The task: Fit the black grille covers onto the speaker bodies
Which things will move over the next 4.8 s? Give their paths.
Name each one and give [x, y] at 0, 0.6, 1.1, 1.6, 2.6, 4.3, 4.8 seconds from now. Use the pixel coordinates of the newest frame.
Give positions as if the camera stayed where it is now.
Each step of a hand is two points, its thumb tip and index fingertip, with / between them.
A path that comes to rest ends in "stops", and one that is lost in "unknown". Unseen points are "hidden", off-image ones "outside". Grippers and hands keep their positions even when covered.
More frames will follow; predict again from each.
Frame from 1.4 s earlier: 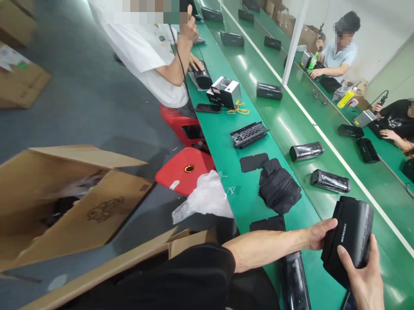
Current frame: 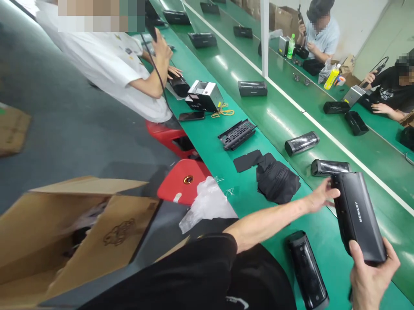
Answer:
black cloth-lined grille cover: [343, 215] [345, 236] [343, 236] hidden hidden hidden hidden
black speaker body: [360, 217] [359, 227] [352, 230] [348, 240] [331, 237] hidden hidden
left hand: [342, 194]/[345, 178] [335, 203]/[341, 185] [338, 226]/[343, 193] [326, 225]/[333, 197] [322, 216]/[323, 203] [252, 186]/[251, 185] [241, 146]/[237, 142]
right hand: [350, 237]/[382, 235] [375, 260]/[394, 245] [346, 248]/[368, 226] [357, 268]/[384, 247] [350, 253]/[352, 244] unknown

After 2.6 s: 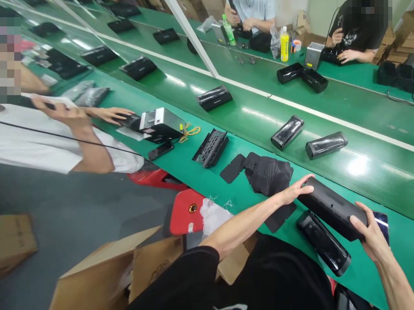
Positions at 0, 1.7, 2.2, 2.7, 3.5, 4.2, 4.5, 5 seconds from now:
black perforated grille cover: hidden hidden hidden [219, 145] [334, 200] [330, 203] stops
stack of black grille covers: [211, 148] [211, 148] [212, 148] [217, 146] [257, 194] [239, 194] [239, 205] [237, 207]
left hand: [315, 193]/[316, 178] [246, 190]/[245, 190] [221, 157]/[215, 155] [221, 162]/[219, 160] [252, 214]/[257, 211] [247, 212]/[244, 205] [262, 214]/[260, 209] [229, 210]/[231, 206]

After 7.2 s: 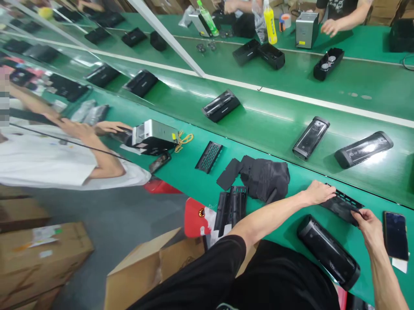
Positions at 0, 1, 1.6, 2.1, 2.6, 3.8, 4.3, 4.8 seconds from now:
black perforated grille cover: [342, 203] [342, 207] [331, 226] [328, 227] [328, 228] stops
black mesh cloth piece: [340, 208] [342, 208] [329, 230] [326, 232] [326, 233] stops
left hand: [334, 197]/[331, 196] [337, 193]/[332, 190] [321, 205]/[316, 203] [315, 208]/[314, 202] [312, 212]/[315, 202] [309, 217]/[317, 204] [310, 217]/[316, 204] [310, 221]/[318, 204]
right hand: [352, 210]/[358, 216] [357, 206]/[358, 207] [349, 229]/[350, 222] [348, 229]/[348, 222] [349, 230]/[348, 223] [353, 234]/[349, 223] stops

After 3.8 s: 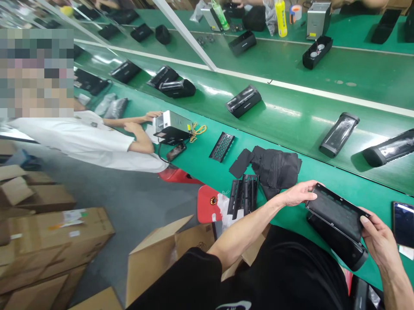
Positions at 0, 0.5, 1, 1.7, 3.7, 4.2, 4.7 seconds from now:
black speaker body: [390, 150] [390, 150] [390, 150] [390, 150] [327, 193] [334, 191] [351, 192]
black perforated grille cover: [336, 213] [336, 213] [337, 213] [338, 209] [314, 202] [325, 199] [336, 193]
left hand: [320, 198]/[326, 190] [321, 198]/[325, 189] [321, 202]/[327, 189] [318, 197]/[326, 181] [307, 197]/[333, 183] [321, 188]/[333, 171] [322, 182]/[324, 153]
right hand: [361, 216]/[357, 209] [359, 217]/[357, 209] [360, 219]/[358, 210] [361, 216]/[360, 208] [322, 206]/[354, 170] [329, 203]/[359, 166] [345, 217]/[392, 189]

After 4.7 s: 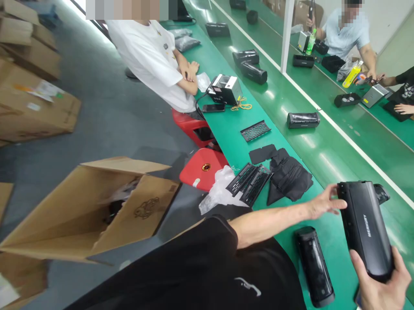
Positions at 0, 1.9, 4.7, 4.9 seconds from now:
black speaker body: [367, 228] [349, 243] hidden hidden
black perforated grille cover: [349, 224] [340, 247] hidden hidden
black mesh cloth piece: hidden hidden [291, 219] [307, 228]
left hand: [350, 209]/[349, 189] [339, 211]/[335, 206] [291, 219]/[286, 222] [301, 219]/[300, 223]
right hand: [352, 246]/[393, 243] [360, 263]/[367, 249] unknown

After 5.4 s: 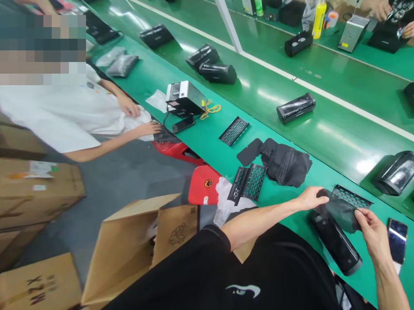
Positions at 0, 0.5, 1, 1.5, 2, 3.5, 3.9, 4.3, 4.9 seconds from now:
black perforated grille cover: [352, 199] [352, 202] [347, 204] [339, 215] [338, 220] [340, 221] [340, 221] [342, 220] [336, 195]
black mesh cloth piece: [340, 211] [350, 204] [345, 205] [336, 216] [336, 222] [337, 223] [337, 223] [340, 221] [334, 197]
left hand: [331, 201]/[327, 199] [339, 195]/[335, 186] [337, 190]/[334, 185] [323, 202]/[327, 190] [323, 199]/[326, 193] [324, 203]/[329, 194] [327, 202]/[329, 193] [324, 187]/[328, 194] [333, 175]/[346, 198]
right hand: [355, 210]/[355, 212] [366, 204]/[372, 207] [365, 207]/[365, 209] [357, 221]/[358, 223] [358, 229]/[361, 229] [363, 229]/[362, 229] [362, 228]/[361, 228] [367, 227]/[367, 225] outside

